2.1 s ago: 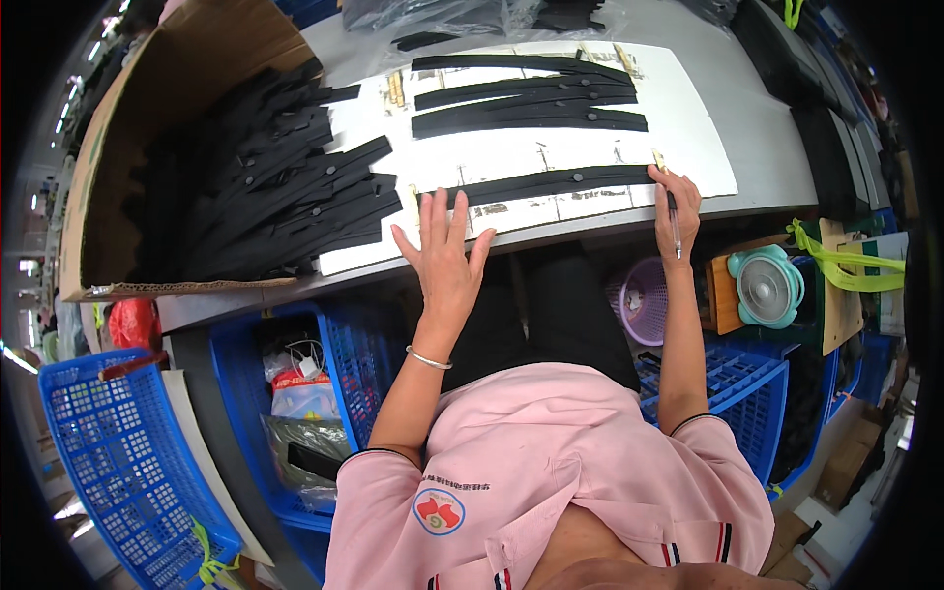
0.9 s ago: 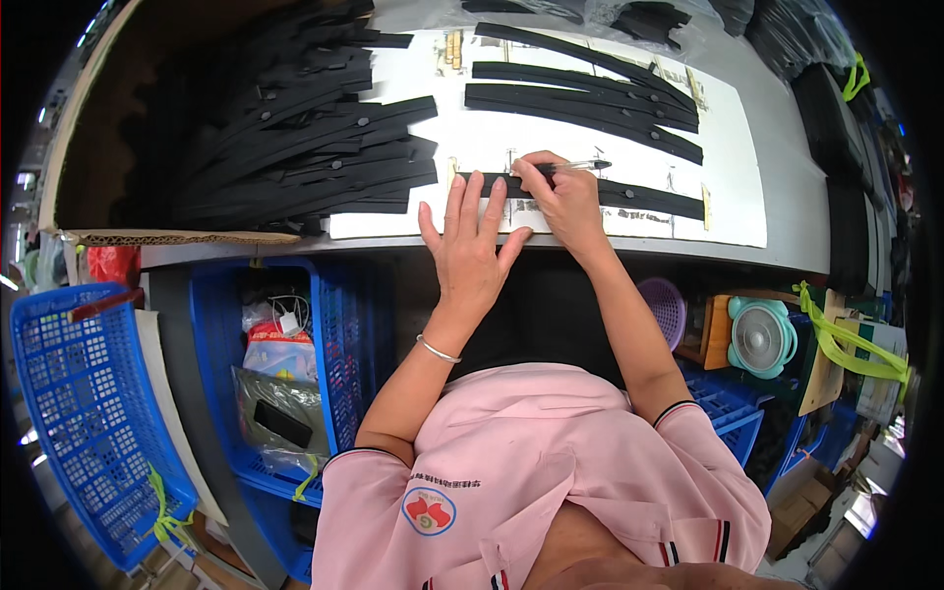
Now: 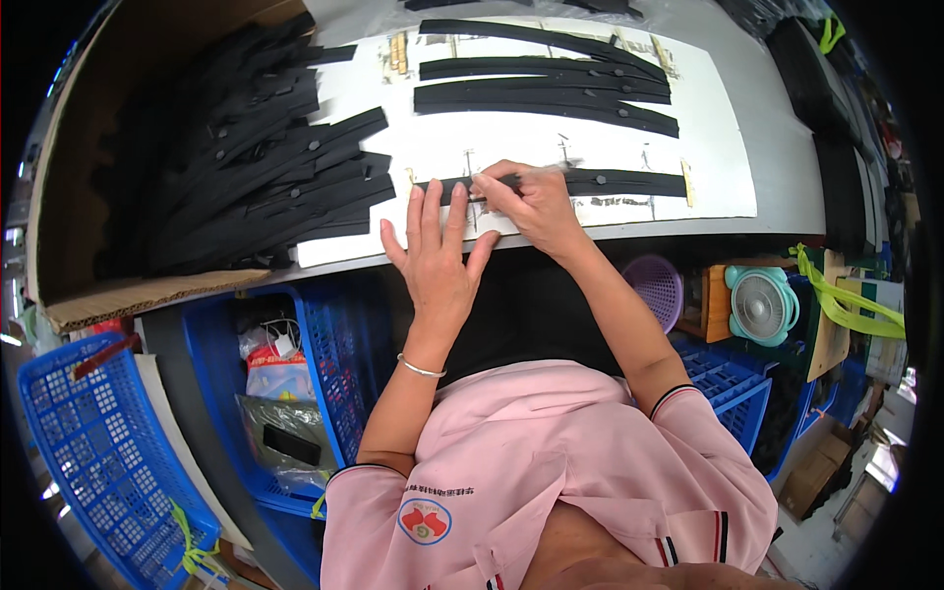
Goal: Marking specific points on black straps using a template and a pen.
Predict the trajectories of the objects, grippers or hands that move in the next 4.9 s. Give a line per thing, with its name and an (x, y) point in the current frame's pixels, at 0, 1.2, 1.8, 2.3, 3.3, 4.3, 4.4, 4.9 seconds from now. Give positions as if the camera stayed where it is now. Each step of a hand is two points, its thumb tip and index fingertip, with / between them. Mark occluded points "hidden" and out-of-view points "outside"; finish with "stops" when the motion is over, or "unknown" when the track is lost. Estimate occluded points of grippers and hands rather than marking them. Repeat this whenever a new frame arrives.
clear pen with black grip: (522, 177) (604, 208) (629, 174) (618, 169) (610, 177) (635, 227) (632, 225) (629, 219)
black strap with button and tab: (552, 183) (555, 182) (556, 183) (554, 185) (559, 183) (566, 183) (565, 183) (574, 182)
left hand: (491, 236)/(460, 191) (540, 190)/(540, 185) (547, 191)/(554, 182) (555, 193)/(556, 181) (553, 193)/(552, 183) (537, 193)/(539, 181) (536, 193)/(539, 180) (587, 197)/(590, 185)
right hand: (483, 186)/(476, 185) (565, 191)/(583, 156) (591, 167)/(599, 144) (578, 171)/(576, 170) (572, 190)/(579, 193) (647, 206)/(654, 189) stops

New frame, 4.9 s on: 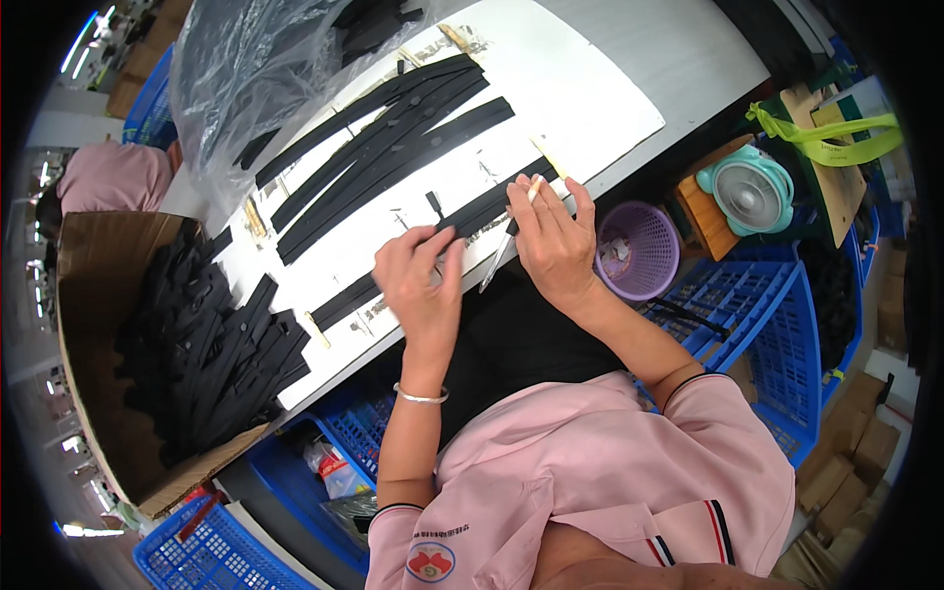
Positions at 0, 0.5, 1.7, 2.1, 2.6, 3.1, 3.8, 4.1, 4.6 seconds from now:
clear pen with black grip: (507, 236) (565, 149) (542, 157) (585, 147) (578, 142) (568, 154) (576, 224) (582, 216) (398, 250)
black strap with button and tab: (440, 235) (442, 239) (431, 245) (412, 213) (389, 182) stops
black strap with button: hidden hidden (219, 347) (219, 347) (210, 347) (300, 332) (387, 272) (371, 284) (351, 309)
left hand: (454, 244)/(447, 233) (491, 214)/(488, 206) (488, 220)/(484, 202) (483, 231)/(447, 191) (293, 296)/(274, 266) (386, 258)/(381, 242) (435, 301)/(386, 266) (407, 322)/(347, 303) (414, 317)/(350, 302)
right hand: (521, 205)/(519, 188) (520, 165)/(516, 163) (512, 178)/(524, 191) (545, 156)/(539, 164) (535, 151)/(530, 158) (525, 158)/(517, 151) (557, 191)/(548, 163) (561, 180)/(551, 158) (366, 268)/(366, 264)

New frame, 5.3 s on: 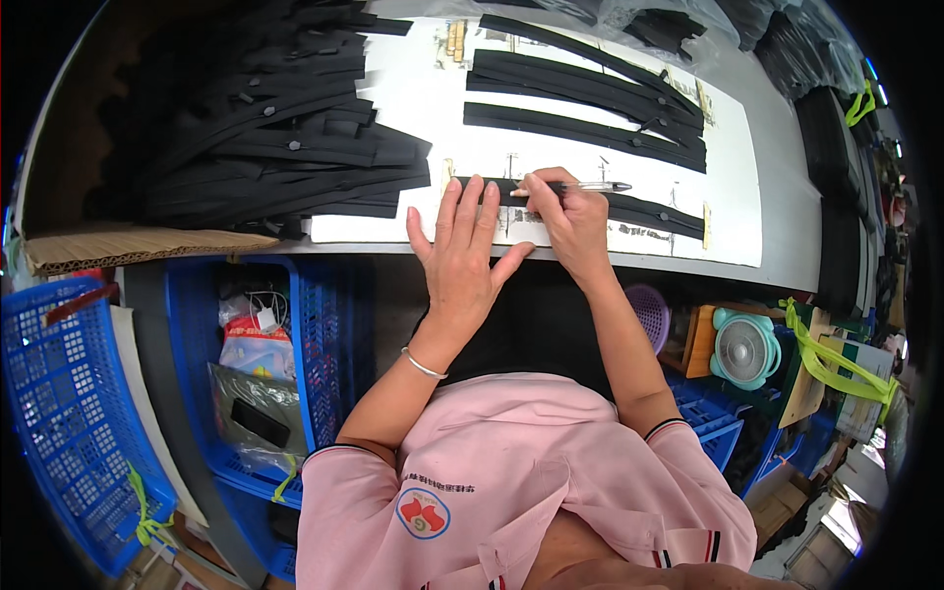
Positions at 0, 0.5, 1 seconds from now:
clear pen with black grip: (572, 187) (577, 195) (649, 202)
black strap with button: (584, 202) (598, 200) (607, 199)
right hand: (528, 181)/(527, 190) (537, 192)/(534, 203) (617, 186)/(612, 196)

